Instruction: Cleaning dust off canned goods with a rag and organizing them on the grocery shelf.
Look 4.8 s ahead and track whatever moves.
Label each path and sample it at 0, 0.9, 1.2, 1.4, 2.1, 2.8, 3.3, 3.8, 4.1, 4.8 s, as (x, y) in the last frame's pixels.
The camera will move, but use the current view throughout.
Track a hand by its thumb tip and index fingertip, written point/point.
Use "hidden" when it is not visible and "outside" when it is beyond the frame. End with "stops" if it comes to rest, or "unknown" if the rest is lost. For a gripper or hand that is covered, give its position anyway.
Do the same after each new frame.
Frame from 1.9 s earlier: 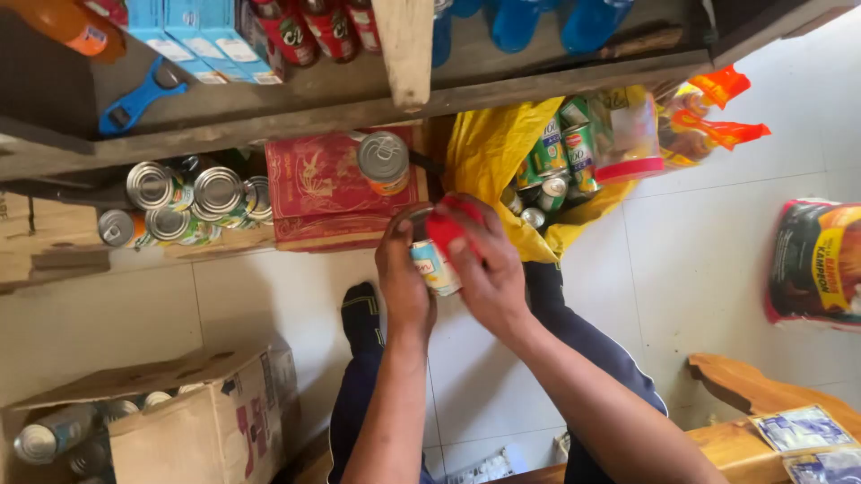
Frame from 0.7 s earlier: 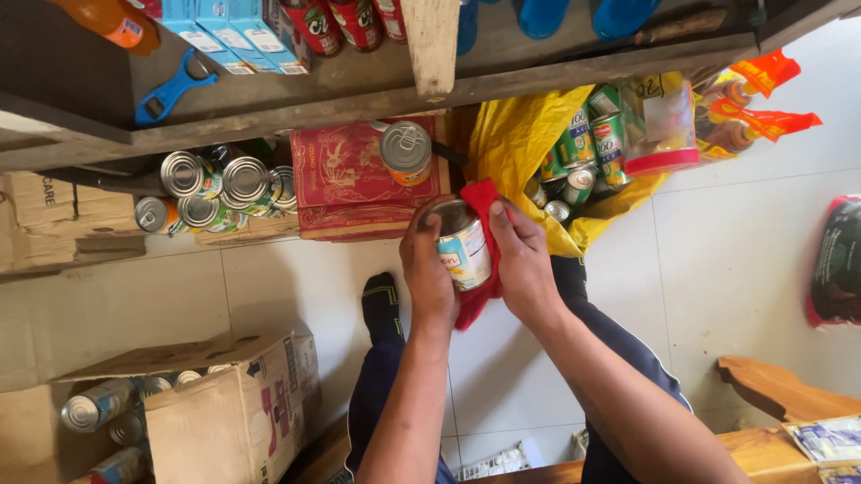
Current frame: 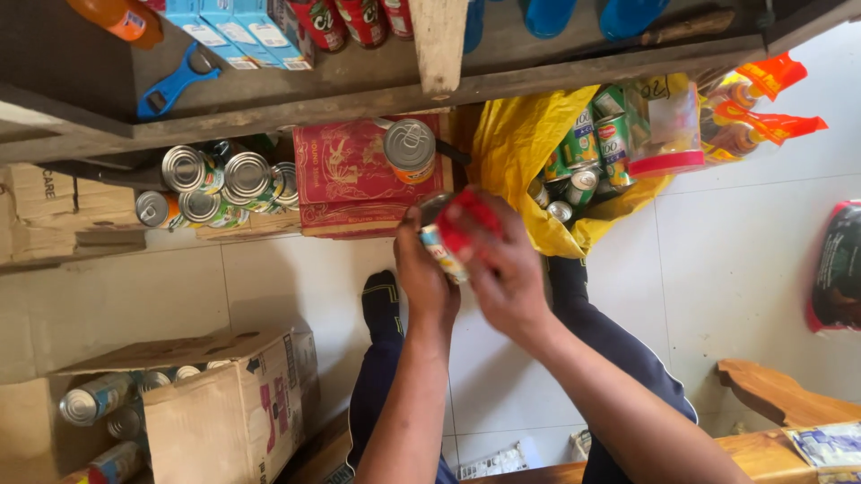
blue and white labeled milk can: (445, 239) (437, 235) (423, 230) (437, 234) (434, 223) (459, 243) (463, 244) (464, 243) (453, 235) (460, 240)
red rag: (470, 223) (471, 243) (453, 228) (473, 243) (452, 231) (488, 239) (491, 237) (493, 231) (472, 222) (485, 230)
left hand: (412, 213)/(434, 195) (391, 213)/(408, 203) (380, 213)/(404, 203) (383, 215)/(410, 196) (392, 198)/(429, 188) (443, 217)/(455, 189) (440, 215)/(456, 189) (443, 214)/(459, 186) (435, 206)/(447, 185) (439, 212)/(453, 188)
right hand: (456, 251)/(447, 216) (474, 219)/(464, 190) (446, 252)/(434, 218) (483, 213)/(462, 200) (447, 251)/(440, 209) (500, 200)/(477, 191) (497, 199)/(470, 203) (503, 203)/(479, 188) (461, 235)/(451, 199) (494, 211)/(470, 184)

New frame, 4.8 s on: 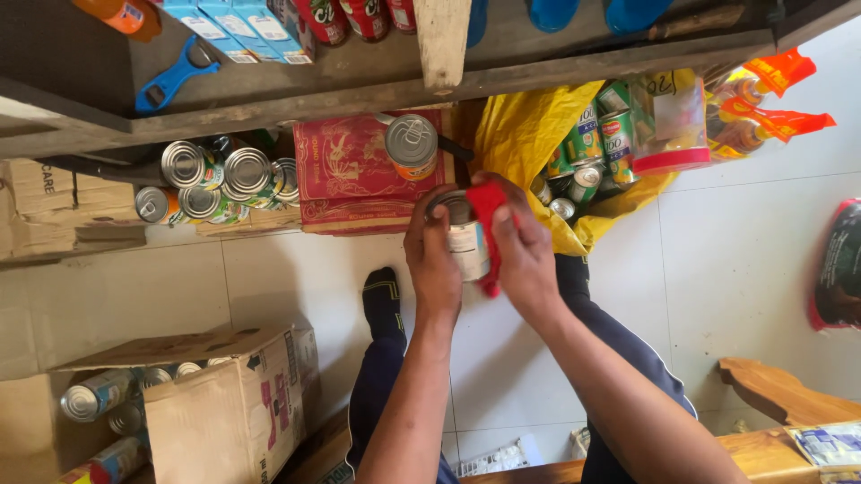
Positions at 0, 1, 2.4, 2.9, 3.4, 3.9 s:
blue and white labeled milk can: (463, 237) (458, 235) (430, 216) (441, 226) (441, 230) (448, 233)
red rag: (488, 226) (476, 224) (457, 226) (479, 242) (463, 225) (463, 220)
left hand: (442, 208)/(456, 184) (432, 204)/(449, 182) (393, 197)/(409, 197) (384, 199)/(419, 183) (399, 197)/(426, 192) (418, 193)/(437, 182)
right hand: (498, 207)/(474, 180) (486, 218)/(467, 184) (448, 255)/(438, 212) (490, 210)/(470, 201) (469, 231)/(457, 189) (469, 232)/(456, 191)

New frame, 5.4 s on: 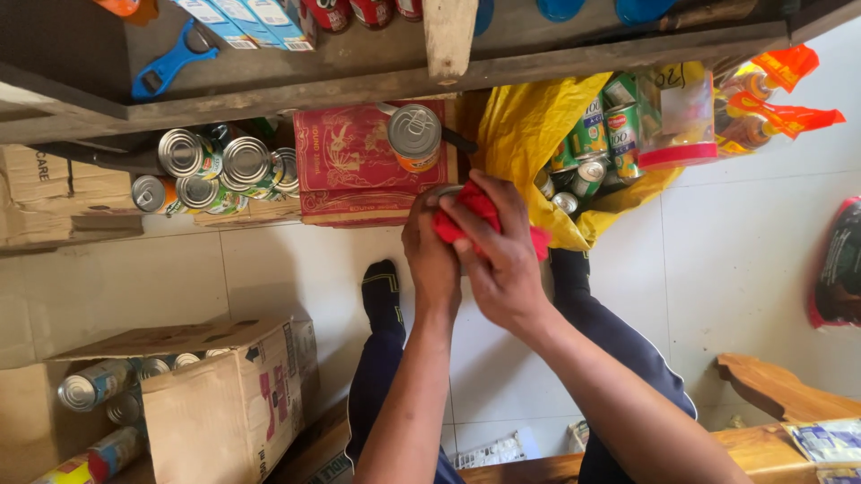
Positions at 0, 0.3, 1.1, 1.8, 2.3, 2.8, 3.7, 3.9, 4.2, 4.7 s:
blue and white labeled milk can: (452, 219) (467, 232) (464, 232) (466, 230) (459, 230) (456, 228) (428, 212) (436, 220) (428, 213) (426, 209)
red rag: (474, 215) (485, 221) (478, 205) (490, 220) (475, 210) (474, 209) (447, 219) (465, 218) (451, 214) (451, 220)
left hand: (434, 199)/(458, 183) (443, 200)/(467, 185) (441, 195)/(465, 180) (438, 197)/(463, 184) (436, 189)/(454, 177) (428, 188)/(447, 176) (387, 189)/(408, 191) (390, 185)/(424, 190) (376, 177)/(419, 188) (375, 184)/(415, 194)
right hand: (456, 236)/(440, 200) (491, 208)/(474, 171) (479, 224)/(464, 185) (504, 190)/(484, 157) (482, 217)/(468, 178) (481, 223)/(466, 180) (439, 247)/(427, 207) (474, 219)/(456, 181) (447, 245)/(431, 204) (439, 253)/(424, 216)

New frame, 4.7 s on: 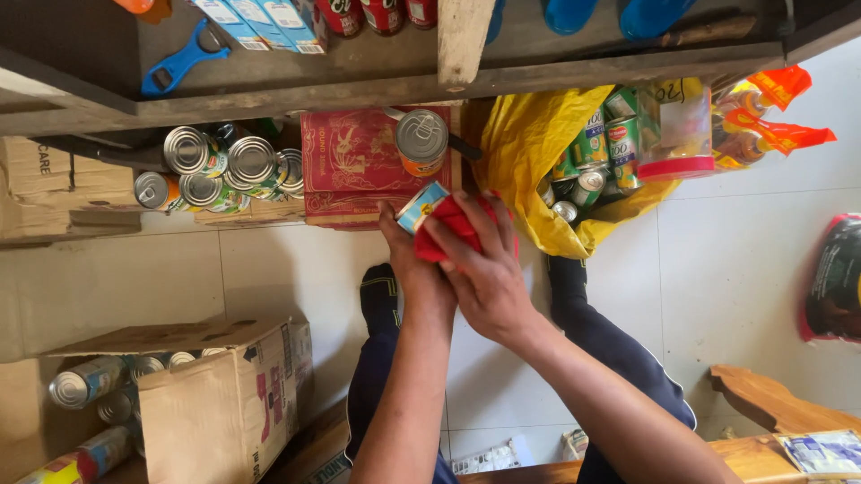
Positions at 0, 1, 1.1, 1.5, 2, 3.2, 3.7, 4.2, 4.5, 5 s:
blue and white labeled milk can: (429, 216) (443, 229) (443, 229) (440, 228) (444, 229) (459, 236) (466, 238) (469, 239) (459, 237) (457, 235)
red rag: (455, 229) (476, 246) (476, 244) (471, 234) (472, 238) (485, 239) (490, 236) (495, 235) (480, 218) (477, 216)
left hand: (379, 191)/(417, 202) (380, 196)/(431, 189) (378, 193)/(423, 199) (375, 197)/(427, 193) (389, 188)/(432, 195) (445, 201)/(450, 186) (451, 202)/(459, 189) (458, 207)/(464, 192) (449, 204)/(457, 191) (446, 203)/(456, 188)
right hand: (443, 261)/(428, 224) (487, 230)/(471, 196) (482, 233)/(468, 196) (479, 226)/(471, 194) (477, 224)/(468, 194) (493, 204)/(479, 179) (500, 208)/(479, 180) (508, 199)/(487, 190) (486, 222)/(465, 189) (470, 236)/(459, 198)

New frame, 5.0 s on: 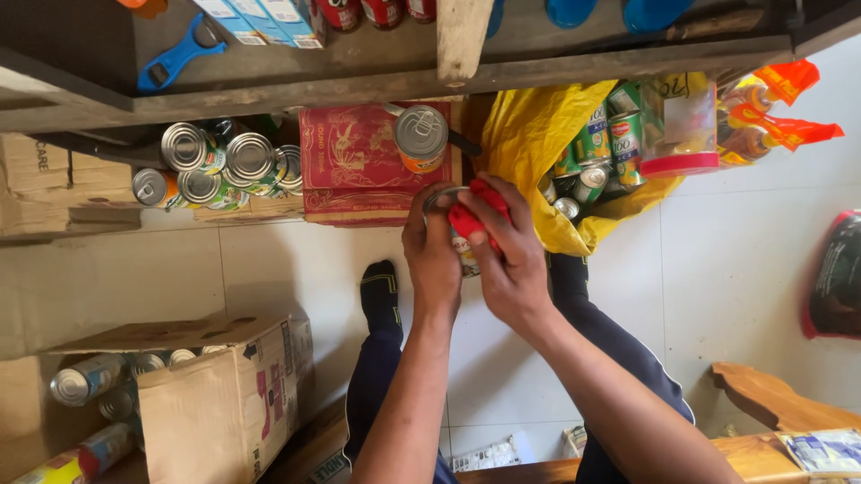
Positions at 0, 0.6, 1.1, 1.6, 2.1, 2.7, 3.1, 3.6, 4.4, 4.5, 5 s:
blue and white labeled milk can: (457, 231) (463, 234) (460, 234) (455, 232) (443, 220) (436, 223) (424, 217) (448, 220) (441, 221) stops
red rag: (478, 212) (482, 209) (478, 208) (471, 211) (462, 220) (464, 217) (453, 229) (483, 239) (469, 222) (466, 229) (460, 231)
left hand: (446, 199)/(457, 185) (446, 200)/(460, 185) (441, 201)/(453, 185) (435, 198)/(448, 182) (411, 197)/(432, 184) (388, 198)/(428, 201) (378, 195)/(411, 197) (381, 162)/(436, 182) (396, 196)/(431, 192) (398, 199)/(423, 192) (400, 204)/(421, 195)
right hand: (471, 232)/(460, 194) (485, 221)/(470, 183) (481, 217)/(465, 181) (468, 229)/(458, 187) (456, 247)/(449, 203) (464, 238)/(449, 201) (444, 257)/(433, 217) (494, 225)/(478, 192) (468, 249)/(456, 208) (460, 256)/(446, 216) (451, 260)/(435, 225)

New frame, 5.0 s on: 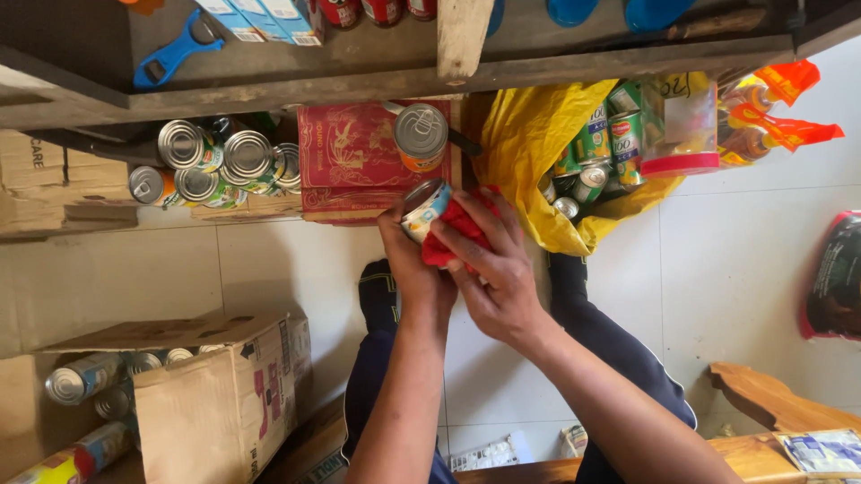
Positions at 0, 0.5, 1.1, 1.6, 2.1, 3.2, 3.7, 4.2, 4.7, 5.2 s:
blue and white labeled milk can: (430, 218) (437, 217) (457, 233) (459, 235) (460, 235) (427, 219) (420, 220) (433, 222) (443, 229) (448, 231)
red rag: (456, 230) (463, 225) (476, 214) (481, 213) (481, 214) (457, 221) (450, 228) (458, 223) (466, 228) (470, 225)
left hand: (396, 202)/(417, 193) (409, 203)/(428, 184) (435, 204)/(454, 182) (440, 207)/(460, 182) (436, 209)/(453, 183) (377, 203)/(403, 190) (369, 209)/(396, 193) (369, 203)/(413, 193) (405, 192)/(434, 184) (415, 202)/(441, 179)
right hand: (447, 259)/(431, 224) (445, 257)/(431, 224) (478, 230)/(464, 190) (481, 228)/(465, 190) (490, 218)/(471, 184) (461, 245)/(444, 202) (453, 252)/(436, 212) (457, 243)/(448, 202) (467, 235)/(459, 190) (473, 227)/(465, 180)

